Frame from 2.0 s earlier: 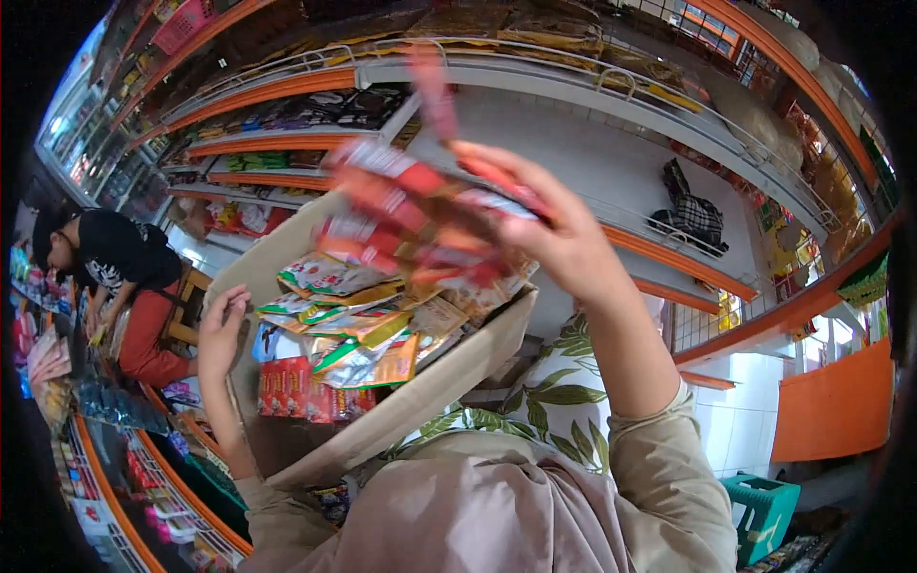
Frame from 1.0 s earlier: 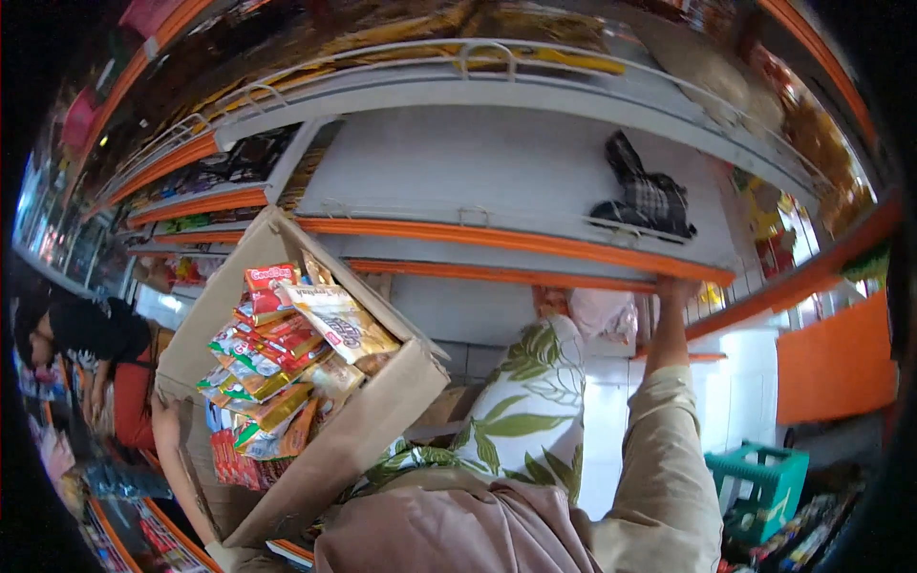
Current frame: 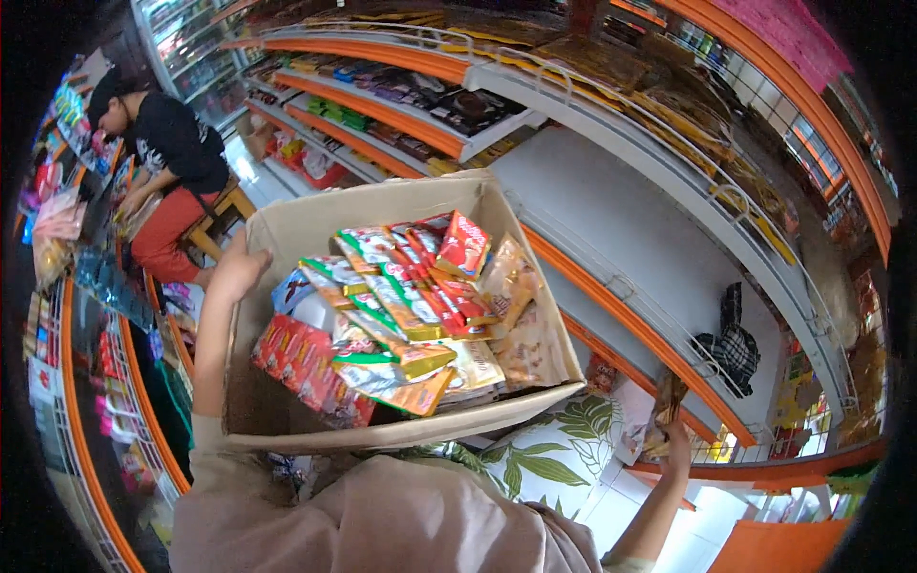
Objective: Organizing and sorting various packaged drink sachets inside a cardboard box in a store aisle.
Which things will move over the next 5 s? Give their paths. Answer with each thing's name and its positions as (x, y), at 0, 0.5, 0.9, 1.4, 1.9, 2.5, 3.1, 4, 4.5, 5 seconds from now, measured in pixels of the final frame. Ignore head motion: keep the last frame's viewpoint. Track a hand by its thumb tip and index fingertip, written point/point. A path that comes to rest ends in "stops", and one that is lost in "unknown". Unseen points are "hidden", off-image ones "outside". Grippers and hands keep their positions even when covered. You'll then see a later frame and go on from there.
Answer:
open cardboard box: (401, 312) (391, 315) (381, 311) (347, 304) (342, 314) (363, 354) (413, 326) (420, 369) (425, 370) (426, 377)
gold Coffeemix sachet strip: (665, 408) (645, 310) (383, 281) (307, 271) stops
left hand: (265, 253)/(250, 225) (280, 243)/(266, 220) (284, 246)/(267, 224) (253, 281)/(253, 250) (226, 298)/(225, 260) (274, 239)/(308, 202) (355, 235)/(383, 202) (323, 300)/(333, 269) (338, 286)/(343, 253) (366, 298)/(367, 259)
right hand: (669, 424)/(667, 411) (667, 376)/(680, 311) (476, 299)/(474, 232) (534, 358)/(561, 305) (566, 372)/(552, 331) (538, 383)/(505, 381) (513, 471)/(523, 435) (527, 435)/(529, 400) (522, 451)/(538, 403) (540, 463)/(573, 417)

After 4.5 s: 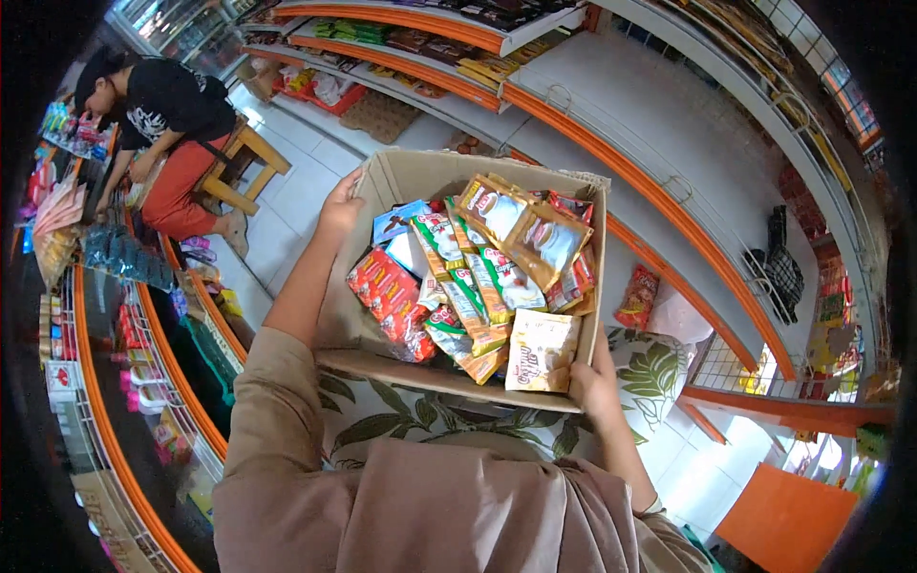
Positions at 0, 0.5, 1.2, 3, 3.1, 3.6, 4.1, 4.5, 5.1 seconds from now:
gold Coffeemix sachet strip: (521, 229) (521, 229) (497, 234) (394, 221) (395, 231) (476, 205) (484, 181) (483, 214) (436, 178)
left hand: (362, 202)/(364, 168) (393, 210)/(391, 169) (367, 219)/(365, 180) (376, 180)/(413, 160) (335, 188)/(361, 166) (457, 215)/(473, 199) (455, 218)/(493, 209) (476, 213)/(483, 206) (386, 166)/(458, 168)
right hand: (573, 368)/(587, 314) (591, 382)/(626, 330) (535, 257)/(550, 227) (442, 245)/(439, 250) (408, 279)/(417, 259) (484, 174)/(520, 130) (519, 156)/(570, 106) (523, 147)/(516, 147) (446, 177)/(452, 142)

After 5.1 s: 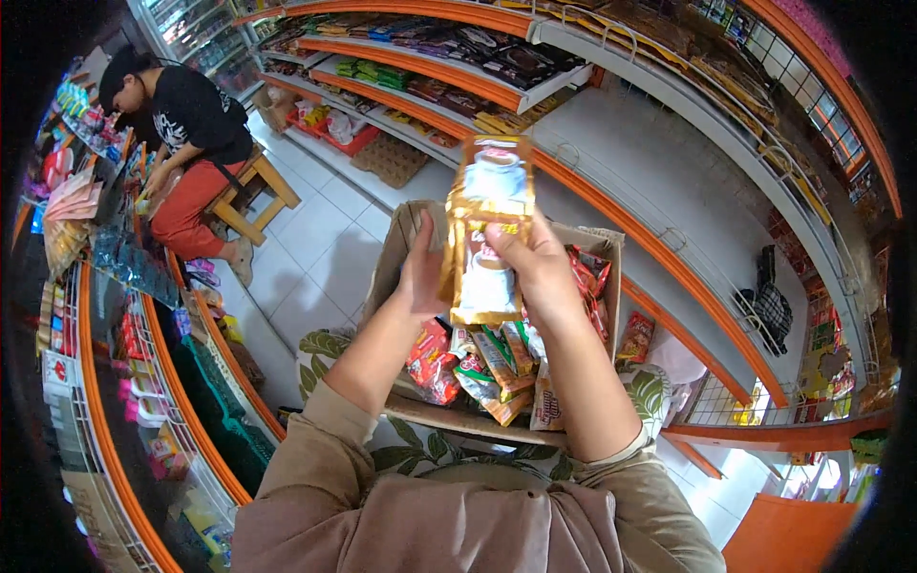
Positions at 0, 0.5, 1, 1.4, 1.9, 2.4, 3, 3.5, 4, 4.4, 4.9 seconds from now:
gold Coffeemix sachet strip: (490, 229) (465, 222) (492, 223) (516, 205) (451, 253) (499, 209) (448, 238) (447, 241) (460, 240) (439, 221) (445, 229)
left hand: (423, 212)/(485, 220) (440, 225)/(426, 190) (472, 243)/(460, 207) (449, 227)/(494, 255) (386, 209)/(401, 195) (416, 213)/(435, 205) (391, 209)/(382, 187) (388, 208)/(370, 185) (434, 220)/(407, 182) (437, 218)/(406, 187) (435, 219)/(420, 191)
right hand: (488, 229)/(490, 196) (477, 229)/(510, 182) (492, 228)/(502, 222) (517, 220)/(524, 195) (466, 270)/(467, 244) (502, 220)/(507, 189) (477, 278)/(480, 261) (491, 276)/(488, 271) (496, 240)/(491, 250) (463, 277)/(493, 219) (474, 260)/(489, 228)

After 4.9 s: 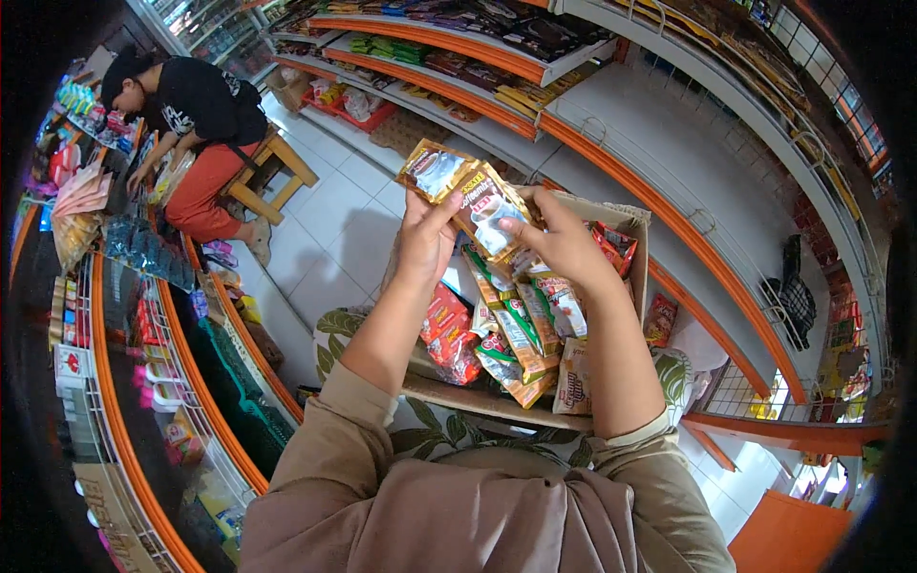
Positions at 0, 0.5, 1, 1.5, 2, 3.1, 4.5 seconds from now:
gold Coffeemix sachet strip: (467, 203) (572, 167) (627, 174) (575, 197) (504, 225) (556, 215) (754, 355)
left hand: (456, 193)/(440, 164) (425, 186)/(461, 192) (526, 243)/(512, 220) (437, 185)/(479, 188) (485, 210)/(499, 188) (517, 248)/(533, 230) (547, 320)/(563, 301)
right hand: (498, 236)/(512, 202) (588, 180)/(600, 141) (672, 176)/(674, 147) (622, 166)/(601, 148) (512, 192)/(523, 169) (560, 196)/(555, 193) (768, 336)/(775, 340)

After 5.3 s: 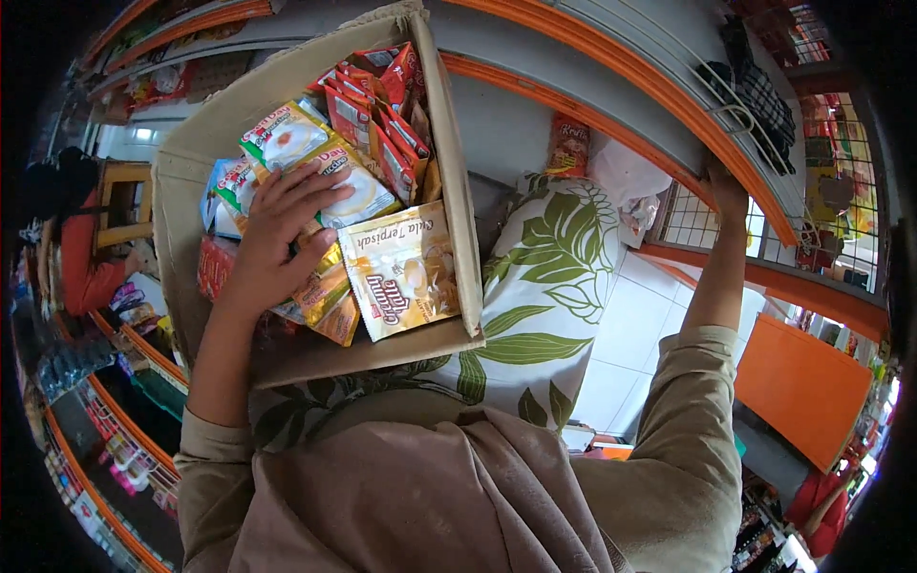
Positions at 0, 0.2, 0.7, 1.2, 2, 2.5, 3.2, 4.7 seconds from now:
red Good Day sachet strip: (378, 122) (378, 122) (378, 122) (378, 122) (378, 122) (378, 122) (271, 85) (246, 162)
right hand: (715, 169)/(712, 147) (718, 168)/(719, 146) (717, 159)/(727, 157) (696, 170)/(726, 156) (657, 193)/(691, 172) (313, 68)/(329, 55) (285, 24)/(305, 14) (232, 126)/(250, 112)

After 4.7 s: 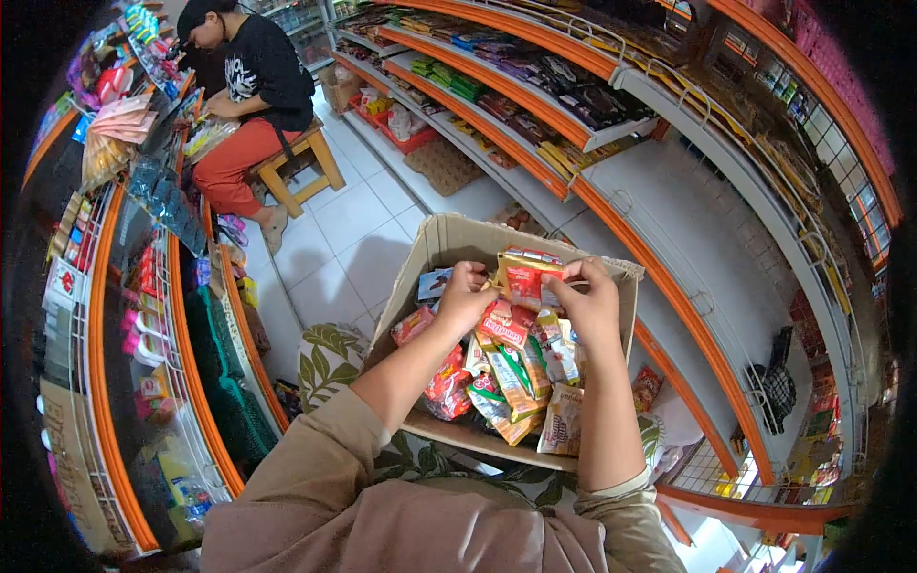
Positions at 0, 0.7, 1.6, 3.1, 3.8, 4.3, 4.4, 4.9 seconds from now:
red Good Day sachet strip: (519, 294) (545, 270) (545, 272) (509, 279) (610, 260) (581, 264) (564, 265) (504, 284)
left hand: (492, 291)/(480, 267) (519, 296)/(525, 282) (510, 287)/(491, 244) (488, 260)/(495, 248) (491, 250)/(514, 301) (486, 250)/(511, 321) (478, 241)/(512, 293) (481, 248)/(478, 223)
right hand: (550, 278)/(563, 281) (623, 254)/(601, 226) (569, 265)/(565, 258) (513, 287)/(535, 249) (635, 255)/(632, 242) (589, 259)/(585, 245) (571, 262)/(564, 249) (511, 284)/(524, 267)

